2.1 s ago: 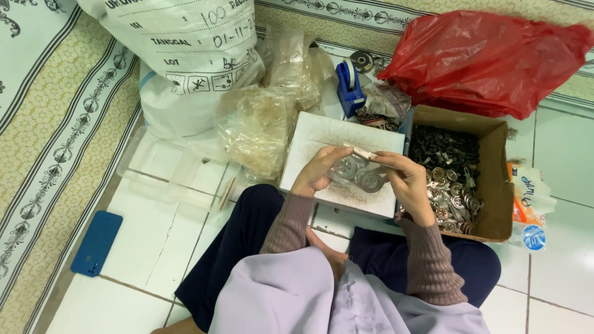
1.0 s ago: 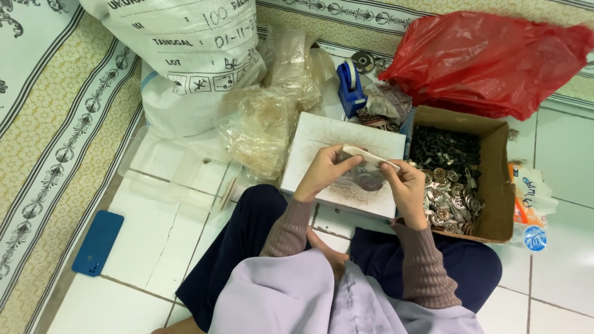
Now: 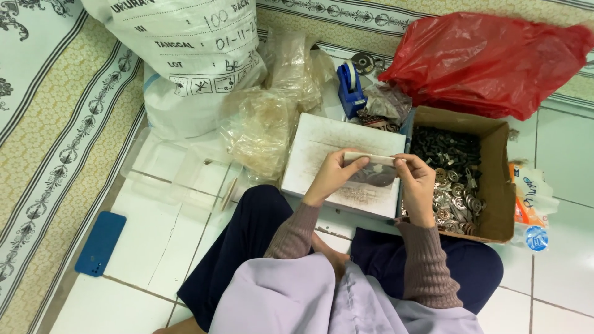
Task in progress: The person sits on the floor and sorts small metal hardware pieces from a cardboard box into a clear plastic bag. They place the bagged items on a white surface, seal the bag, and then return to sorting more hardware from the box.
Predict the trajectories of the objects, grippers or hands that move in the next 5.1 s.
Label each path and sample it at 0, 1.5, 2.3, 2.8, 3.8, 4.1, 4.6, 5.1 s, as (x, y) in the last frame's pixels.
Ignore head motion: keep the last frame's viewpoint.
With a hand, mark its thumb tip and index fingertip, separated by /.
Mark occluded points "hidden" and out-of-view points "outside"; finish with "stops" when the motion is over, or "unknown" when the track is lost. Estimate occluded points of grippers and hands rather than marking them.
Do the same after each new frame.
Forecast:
small clear bag of metal hardware: (372, 170) (318, 144) (318, 144) (318, 144) (319, 144) (320, 145) (319, 149) (340, 166)
left hand: (370, 161)/(371, 158) (309, 137)/(311, 139) (310, 140)/(312, 142) (310, 141)/(312, 141) (310, 140)/(312, 140) (310, 140)/(313, 140) (308, 143)/(312, 145) (330, 154)/(335, 169)
right hand: (394, 158)/(391, 156) (354, 91)/(362, 87) (359, 84)/(361, 86) (359, 103)/(362, 105) (360, 114)/(361, 119) (366, 112)/(365, 110) (356, 159)/(353, 157) (353, 169)/(351, 166)

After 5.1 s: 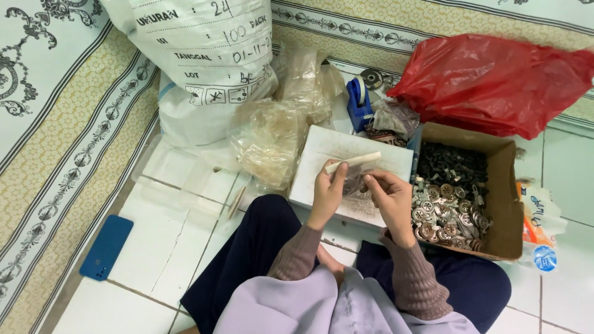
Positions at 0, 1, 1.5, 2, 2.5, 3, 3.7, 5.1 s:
small clear bag of metal hardware: (355, 174) (372, 182) (374, 184) (371, 191) (374, 198) (372, 195) (340, 189) (243, 195)
left hand: (346, 162)/(350, 176) (367, 182)/(369, 193) (364, 184)/(368, 195) (364, 184)/(362, 196) (375, 190)/(378, 192) (367, 184)/(368, 180) (331, 186)/(331, 187) (229, 202)/(223, 203)
right hand: (367, 177)/(365, 174) (371, 181)/(368, 180) (374, 183)/(380, 197) (382, 193)/(388, 183) (380, 192)/(378, 189) (388, 185)/(389, 176) (343, 187)/(341, 180) (235, 186)/(233, 184)

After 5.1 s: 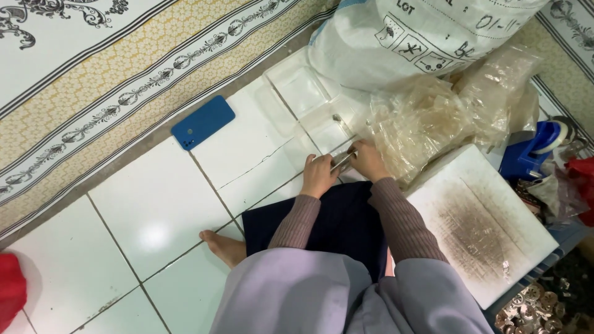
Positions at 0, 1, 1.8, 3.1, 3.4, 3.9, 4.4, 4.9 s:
round silver metal buckle: hidden hidden hidden hidden hidden (535, 322) (554, 321) (557, 325)
left hand: (338, 169)/(331, 165) (345, 166)/(338, 147) (447, 203)/(432, 172) (508, 314)/(523, 303) (517, 312)/(520, 304) (560, 333)/(560, 320) outside/(577, 328) outside/(572, 328)
right hand: (351, 155)/(348, 151) (350, 155)/(345, 144) (467, 205)/(478, 188) (513, 321)/(541, 321) (515, 321)/(538, 322) (542, 329)/(548, 324) outside/(565, 332) outside

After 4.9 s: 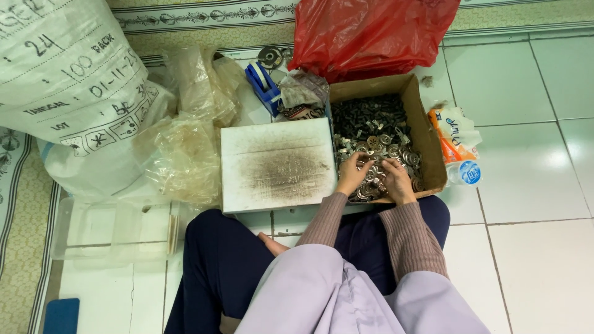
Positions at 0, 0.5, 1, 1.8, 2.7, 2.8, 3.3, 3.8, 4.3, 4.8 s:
round silver metal buckle: (373, 160) (372, 162) (355, 162) (294, 182) stops
round silver metal buckle: hidden hidden hidden hidden hidden hidden (367, 169) (363, 162) (331, 165) (301, 183)
left hand: (373, 162)/(369, 157) (372, 164)/(373, 162) (350, 165)/(354, 158) (296, 188)/(295, 178) (355, 180)/(355, 167) (355, 178)/(355, 173) (360, 171)/(362, 167) (362, 165)/(362, 161) (330, 166)/(327, 160) (301, 187)/(300, 174)
right hand: (382, 161)/(383, 159) (370, 167)/(377, 157) (359, 166)/(361, 162) (309, 191)/(299, 185) (370, 163)/(372, 158) (370, 164)/(372, 159) (361, 169)/(363, 165) (367, 162)/(365, 157) (338, 166)/(338, 160) (308, 191)/(305, 186)

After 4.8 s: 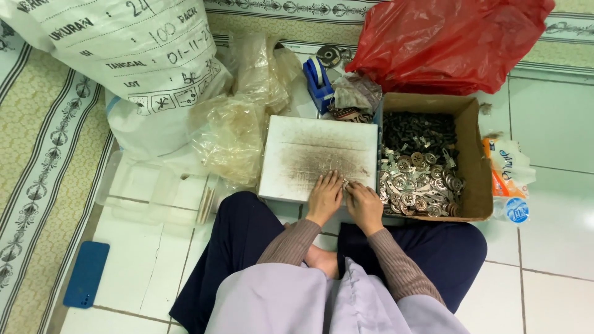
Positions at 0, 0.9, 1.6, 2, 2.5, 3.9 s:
round silver metal buckle: hidden hidden hidden (409, 189) (413, 179) (420, 179)
left hand: (342, 189)/(343, 176) (383, 175)/(380, 157) (394, 198)/(398, 188) (394, 196)/(397, 188) (411, 178)/(412, 174) (417, 182)/(416, 170)
right hand: (349, 194)/(347, 188) (391, 170)/(400, 160) (402, 198)/(408, 182) (405, 194)/(405, 184) (416, 178)/(415, 176) (426, 179)/(423, 179)

